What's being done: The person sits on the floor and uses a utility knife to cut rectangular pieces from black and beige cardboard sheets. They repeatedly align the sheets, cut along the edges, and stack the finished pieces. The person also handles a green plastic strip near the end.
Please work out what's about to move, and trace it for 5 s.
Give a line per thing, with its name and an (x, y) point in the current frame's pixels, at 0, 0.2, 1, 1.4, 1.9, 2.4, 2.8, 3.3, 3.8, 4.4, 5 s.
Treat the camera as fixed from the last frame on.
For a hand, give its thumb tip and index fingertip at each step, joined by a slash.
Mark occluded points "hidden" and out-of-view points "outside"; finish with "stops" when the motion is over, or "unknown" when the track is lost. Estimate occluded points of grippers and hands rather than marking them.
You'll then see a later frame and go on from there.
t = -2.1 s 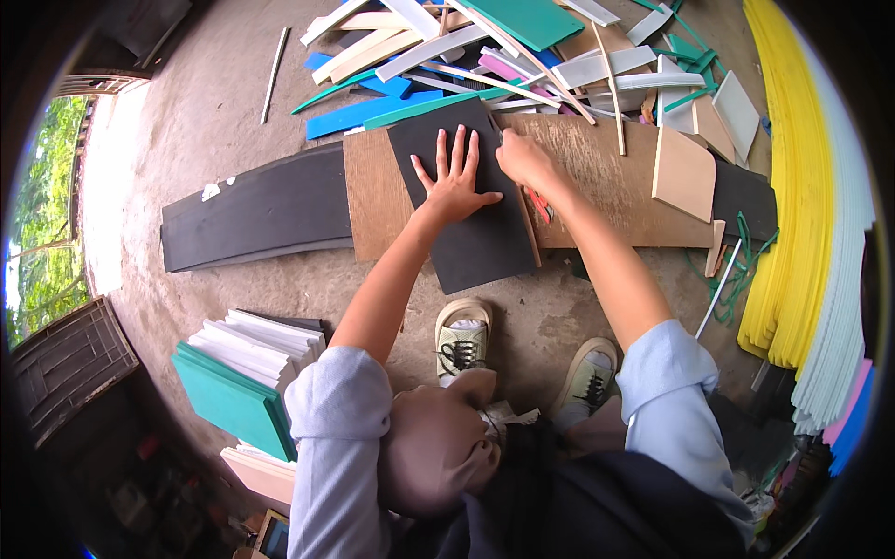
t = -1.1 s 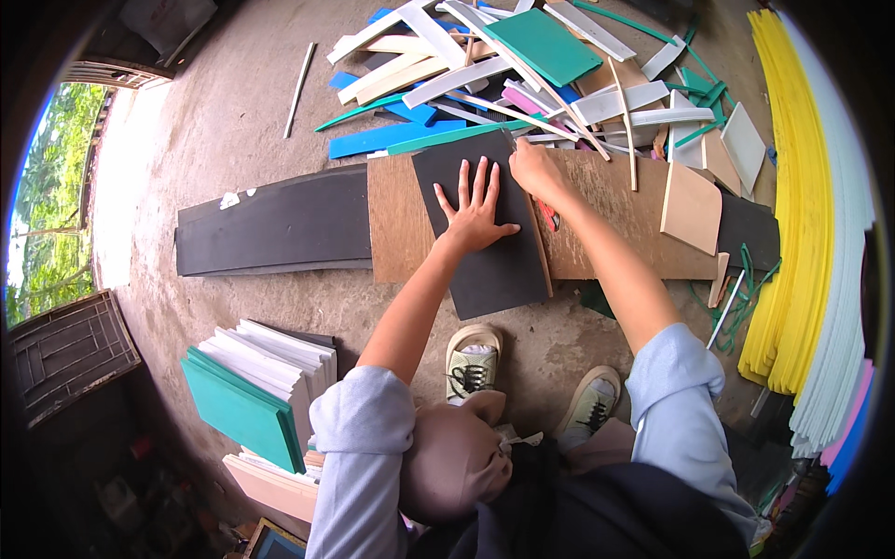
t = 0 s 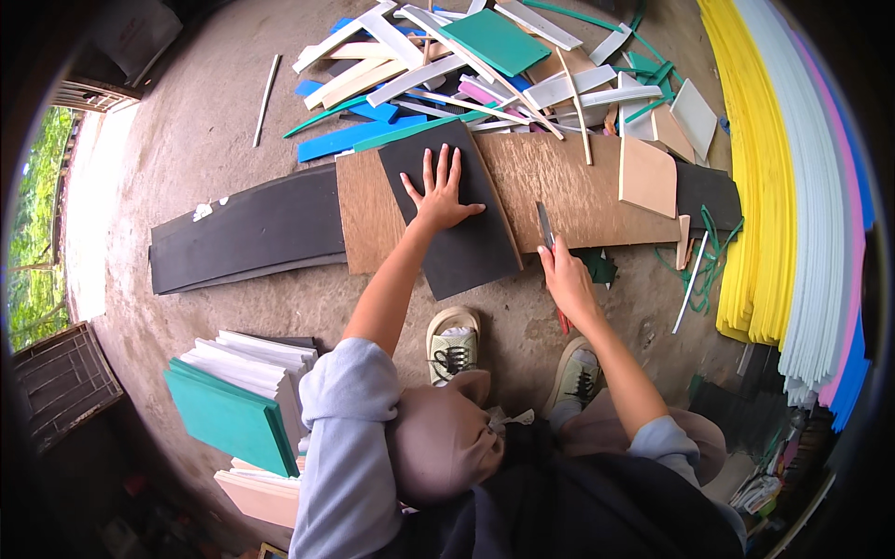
red utility knife: (554, 266) (533, 223) (573, 188) (683, 172) (645, 240) (629, 236) (624, 267) (624, 273) (618, 275) (583, 275) (597, 281)
beige rectangular sheet: (505, 221) (505, 221) (507, 191) (611, 180) (565, 246) (585, 260) (584, 261) (585, 267) (590, 285) (587, 268) (574, 236)
black rectangular sheet: (450, 210) (450, 210) (390, 217) (397, 213) stops
left hand: (483, 212)/(456, 151) (487, 209)/(463, 149) (436, 171)/(396, 134) (524, 33)/outside (535, 156)/(531, 125) (578, 166)/(583, 143) (575, 163)/(587, 134) (572, 176)/(574, 155) (602, 190)/(596, 161) (608, 188)/(595, 168) (598, 177)/(590, 152)
right hand: (543, 259)/(554, 257) (521, 212)/(534, 210) (550, 184)/(563, 179) (656, 172)/(672, 159) (640, 200)/(654, 186) (625, 202)/(633, 196) (616, 202)/(622, 197) (611, 208)/(608, 195) (606, 218)/(594, 219) (571, 231)/(565, 231) (537, 247)/(544, 247)

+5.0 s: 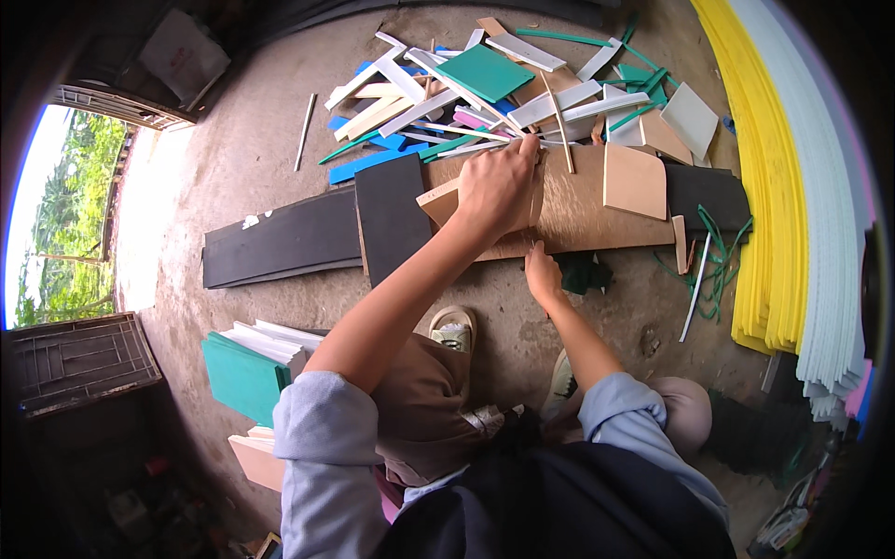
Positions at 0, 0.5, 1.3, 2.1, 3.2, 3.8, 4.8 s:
red utility knife: (581, 276) (596, 282) (601, 211) (529, 190) hidden hidden (530, 192)
beige rectangular sheet: (482, 210) (497, 218) (466, 241) (422, 164) (217, 468) (275, 463) (272, 464)
left hand: (535, 171)/(524, 150) (529, 169)/(519, 152) (369, 168)/(376, 157) (374, 209)/(361, 197) (269, 506)/(267, 507) (316, 487)/(310, 494) (501, 234)/(504, 228)
right hand: (529, 253)/(537, 253) (582, 264)/(586, 272) (581, 216)/(598, 210) (530, 191)/(537, 177) (236, 457)/(229, 435) (283, 449)/(262, 442) (544, 235)/(537, 233)

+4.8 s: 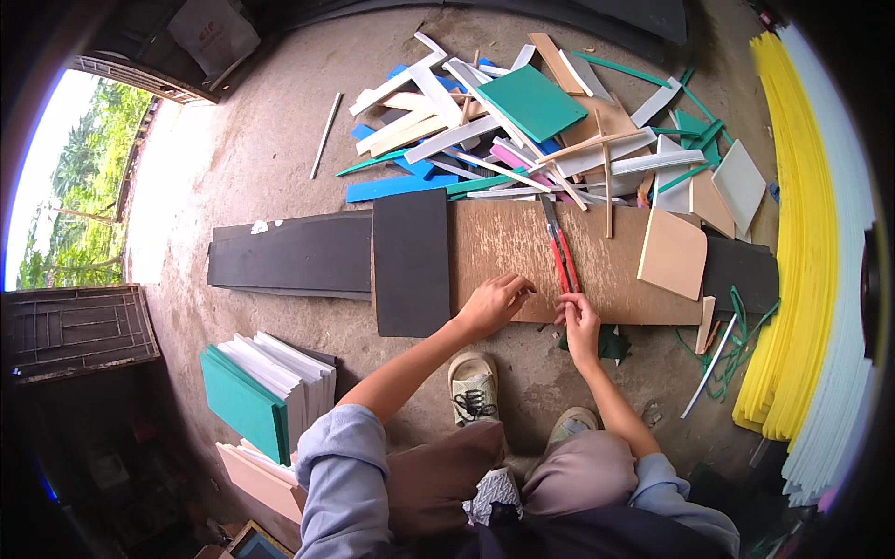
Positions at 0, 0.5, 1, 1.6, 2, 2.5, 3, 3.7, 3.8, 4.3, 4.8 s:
long green plastic strip: (730, 347) (730, 347) (730, 347) (730, 347) (730, 347) (730, 347) (747, 354) (766, 323) (748, 348) (732, 432) (722, 332)
left hand: (525, 299)/(529, 293) (343, 420)/(347, 407) (333, 545)/(345, 527) outside/(497, 545) (599, 504)/(603, 492) (652, 399)/(656, 395) (744, 367)/(751, 361) (633, 381)/(621, 366) (636, 416)/(627, 397) (707, 486)/(697, 480) (611, 413)/(588, 407)
right hand: (569, 302)/(562, 299) (671, 490)/(665, 487) (748, 498)/(740, 495) (728, 531)/(721, 531) (726, 482)/(721, 481) (712, 393)/(728, 385) (762, 368)/(758, 365) (850, 361)/(849, 349) (806, 363)/(807, 353) (774, 433)/(763, 427) (818, 339)/(817, 326)

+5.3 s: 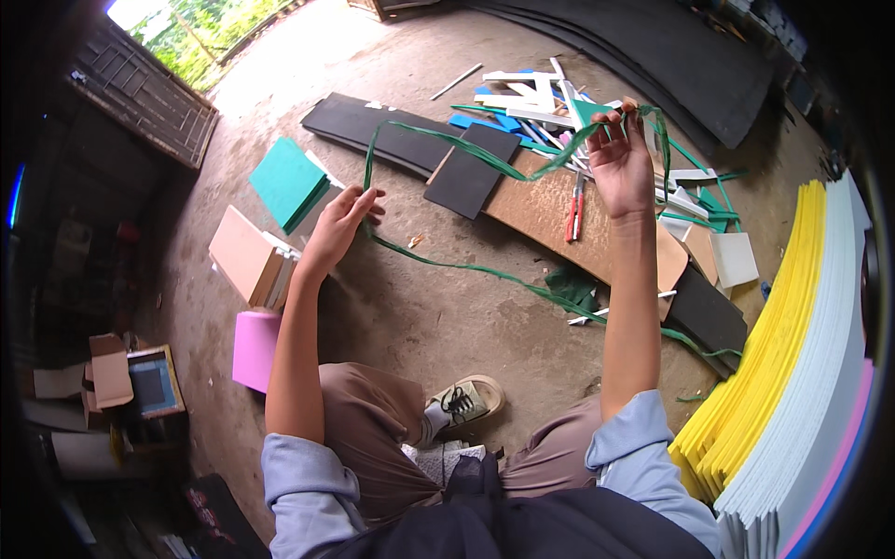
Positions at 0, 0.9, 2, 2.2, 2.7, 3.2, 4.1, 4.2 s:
long green plastic strip: (482, 154) (554, 247) (534, 269) (511, 278) (531, 279) (530, 269) (525, 276) (525, 277)
left hand: (370, 194)/(374, 197) (508, 257)/(518, 271) (527, 263)/(524, 260) (513, 264)/(512, 259) (514, 308)/(508, 293) (525, 271)/(528, 260) (519, 259)/(524, 255) (520, 258)/(524, 254)
right hand: (634, 118)/(625, 111) (647, 227)/(622, 221) (562, 259)/(576, 225) (537, 266)/(533, 256) (562, 243)/(563, 227) (545, 248)/(547, 237) (546, 260)/(541, 247) (544, 262)/(540, 248)

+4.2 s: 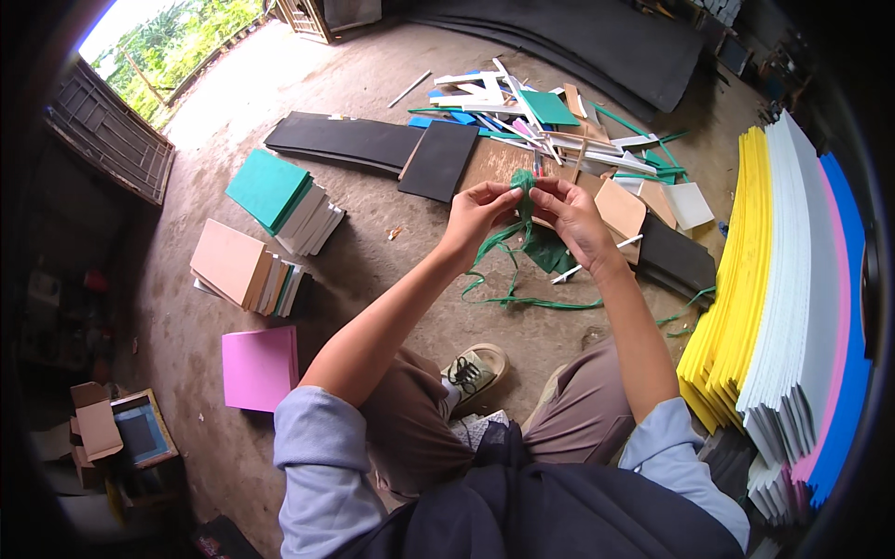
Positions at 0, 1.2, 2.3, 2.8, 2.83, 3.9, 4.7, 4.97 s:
long green plastic strip: (524, 203) (565, 220) (709, 252) (692, 224) (686, 239) (611, 319) (604, 323) (607, 326)
left hand: (516, 192)/(517, 192) (388, 192)/(376, 201) (670, 240)/(667, 251) (596, 154)/(591, 164) (593, 154)/(588, 164) (487, 149)/(488, 158) (558, 317)/(558, 303) (569, 311)/(566, 304)
right hand: (537, 189)/(530, 183) (737, 230)/(730, 235) (822, 175)/(813, 188) (738, 205)/(758, 195) (731, 194)/(748, 182) (738, 260)/(728, 263) (594, 332)/(598, 334) (574, 335)/(578, 334)

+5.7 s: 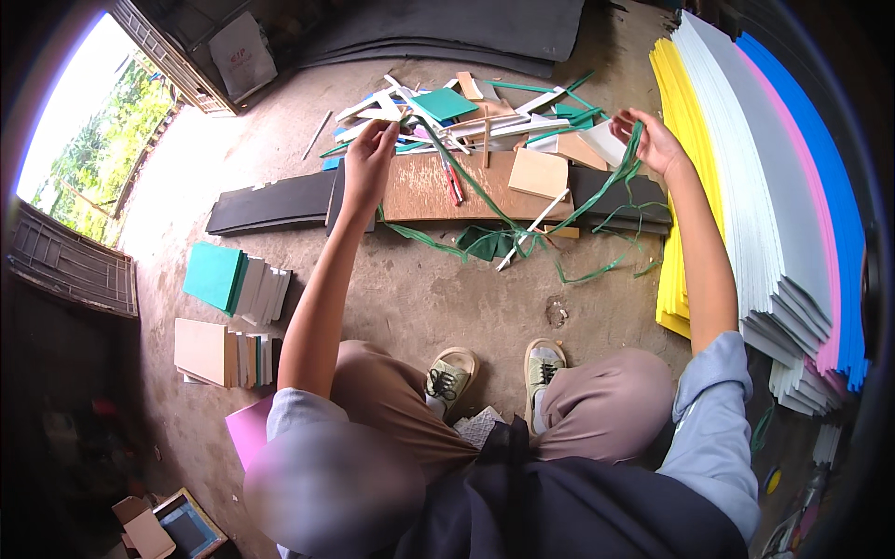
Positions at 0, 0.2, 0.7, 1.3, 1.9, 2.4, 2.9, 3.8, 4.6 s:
long green plastic strip: (531, 224) (542, 182) (491, 209) (476, 216) (507, 181) (492, 186) (524, 213) (478, 224) (522, 197)
left hand: (398, 126)/(403, 134) (393, 145)/(403, 149) (413, 175)/(424, 179) (479, 210)/(481, 196) (363, 166)/(376, 180) (400, 195)/(389, 199) (333, 165)/(342, 172) (364, 147)/(372, 157) (507, 209)/(500, 186)
right hand: (634, 109)/(622, 111) (643, 132)/(612, 135) (508, 211)/(507, 205) (479, 207)/(475, 201) (607, 141)/(605, 157) (561, 197)/(568, 201) (628, 152)/(622, 165) (504, 214)/(501, 222) (545, 135)/(537, 145)

